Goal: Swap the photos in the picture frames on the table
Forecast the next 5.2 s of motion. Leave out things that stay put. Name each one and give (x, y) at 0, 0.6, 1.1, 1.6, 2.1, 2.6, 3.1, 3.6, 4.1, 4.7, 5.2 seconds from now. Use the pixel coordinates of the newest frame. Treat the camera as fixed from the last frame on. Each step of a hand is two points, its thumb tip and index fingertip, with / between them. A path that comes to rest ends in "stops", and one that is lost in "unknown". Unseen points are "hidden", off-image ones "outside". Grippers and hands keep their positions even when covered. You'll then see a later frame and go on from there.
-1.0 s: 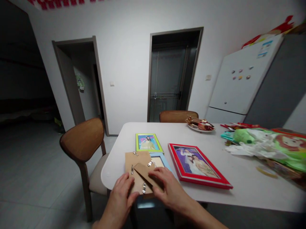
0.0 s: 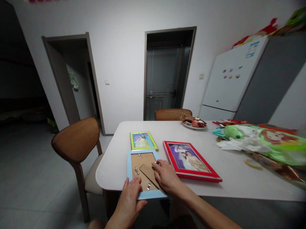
light blue picture frame: (145, 174) (146, 175) (146, 174) (145, 175) (145, 176) (145, 177) (145, 177) (146, 177) (144, 167) (189, 151) (189, 157)
left hand: (142, 202)/(145, 190) (141, 201)/(144, 182) (140, 201)/(143, 181) (139, 203)/(142, 184) (139, 204)/(143, 188) (138, 207)/(142, 184) (137, 209)/(141, 186) (136, 210)/(141, 187) (147, 192)/(152, 180) (175, 162)/(170, 151) (162, 167)/(157, 157)
right hand: (156, 171)/(153, 168) (154, 179)/(150, 177) (147, 188)/(142, 186) (137, 180)/(135, 177) (138, 182)/(134, 175) (140, 163)/(139, 164) (141, 157)/(143, 158) (141, 155)/(143, 154) (164, 148)/(161, 147) (201, 148)/(199, 144) (181, 149)/(177, 144)

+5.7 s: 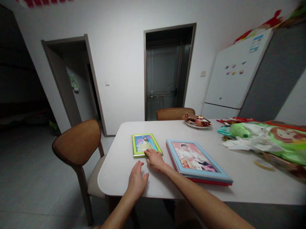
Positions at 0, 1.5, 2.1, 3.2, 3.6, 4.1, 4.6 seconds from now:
lime green picture frame: (146, 144) (145, 173) (146, 175) stops
left hand: (145, 175)/(144, 163) (137, 194)/(132, 181) (142, 200)/(142, 193) (142, 200)/(142, 194) (142, 200)/(142, 197) (145, 204)/(146, 195) (140, 201)/(140, 197)
right hand: (149, 160)/(144, 155) (152, 184)/(148, 177) (147, 188)/(145, 190) (135, 168)/(136, 169) (141, 163)/(140, 160) (142, 164)/(140, 163) (159, 170)/(155, 171)

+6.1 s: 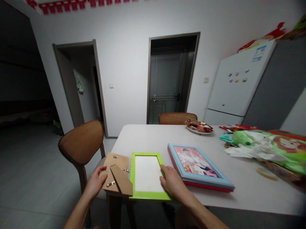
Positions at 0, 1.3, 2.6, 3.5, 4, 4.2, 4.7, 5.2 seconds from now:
brown backing board with stand: (116, 173) (115, 174) (115, 174) (115, 174) (115, 174) (115, 174) (116, 173) (129, 163)
photo of woman in yellow dress: (148, 174) (139, 157) (127, 164) (152, 173) stops
left hand: (107, 173)/(107, 168) (137, 173)/(137, 158) (128, 181)/(133, 166) (142, 190)/(142, 176) (144, 193)/(145, 183) (145, 193)/(146, 183) (109, 193)/(112, 179) (128, 185)/(128, 167)
right hand: (163, 176)/(161, 166) (165, 169)/(164, 155) (137, 163)/(136, 151) (161, 165)/(155, 162) (157, 167)/(160, 166) (156, 168)/(156, 166) (114, 199)/(117, 182) (143, 181)/(136, 165)

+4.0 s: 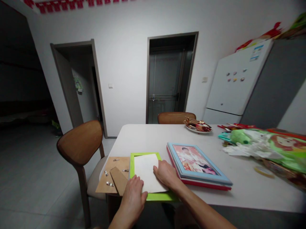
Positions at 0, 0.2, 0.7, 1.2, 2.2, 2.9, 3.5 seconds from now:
brown backing board with stand: (114, 175) (114, 175) (115, 173) (127, 162) (149, 172) stops
left hand: (144, 192)/(144, 182) (144, 192)/(146, 182) (108, 193)/(111, 179) (127, 185)/(127, 167) (148, 201)/(149, 192) (146, 201)/(147, 183) (145, 200)/(146, 182)
right hand: (156, 166)/(159, 165) (155, 167)/(156, 165) (113, 199)/(117, 182) (142, 180)/(135, 164) (161, 184)/(157, 181) (158, 168)/(157, 172) (155, 184)/(150, 183)

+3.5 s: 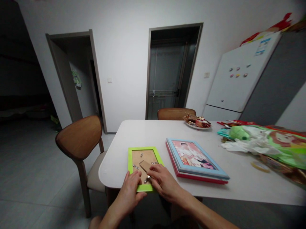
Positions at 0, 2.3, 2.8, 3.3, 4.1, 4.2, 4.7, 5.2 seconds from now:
light blue picture frame: (193, 157) (193, 157) (193, 157) (193, 157) (182, 156) (173, 148) (160, 144) (160, 144)
lime green picture frame: (145, 167) hidden (150, 158) (201, 148) (168, 143) (161, 140) (149, 135) (149, 135)
photo of woman in yellow dress: hidden hidden (151, 161) (207, 147) (170, 142) (162, 138) (151, 134) (151, 134)
red picture frame: (197, 178) (197, 178) (197, 178) (197, 178) (173, 163) (165, 156) (155, 151) (155, 151)

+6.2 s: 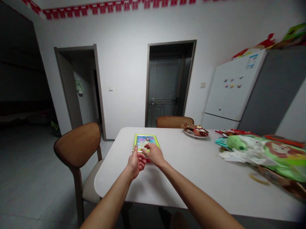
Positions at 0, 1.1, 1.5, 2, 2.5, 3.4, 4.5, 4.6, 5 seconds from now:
lime green picture frame: (146, 143) (156, 190) (154, 188) (155, 188) (153, 187) (154, 188) (155, 189) (154, 188) (160, 196)
brown backing board with stand: hidden (156, 189) (154, 187) (154, 186) (153, 186) (154, 187) (154, 188) (153, 185) (151, 183)
left hand: (137, 145)/(144, 158) (162, 223)/(170, 204) (164, 217)/(169, 207) (149, 222)/(149, 204) (149, 221)/(149, 197) (149, 220)/(149, 199) (147, 222)/(150, 198) (147, 222)/(150, 199) (142, 192)/(140, 176)
right hand: (144, 148)/(145, 150) (170, 179)/(163, 172) (170, 184)/(167, 171) (168, 181)/(164, 176) (162, 197)/(156, 191) (140, 181)/(139, 183) (148, 180)/(148, 172) (150, 188)/(150, 178) (152, 181)/(149, 177)

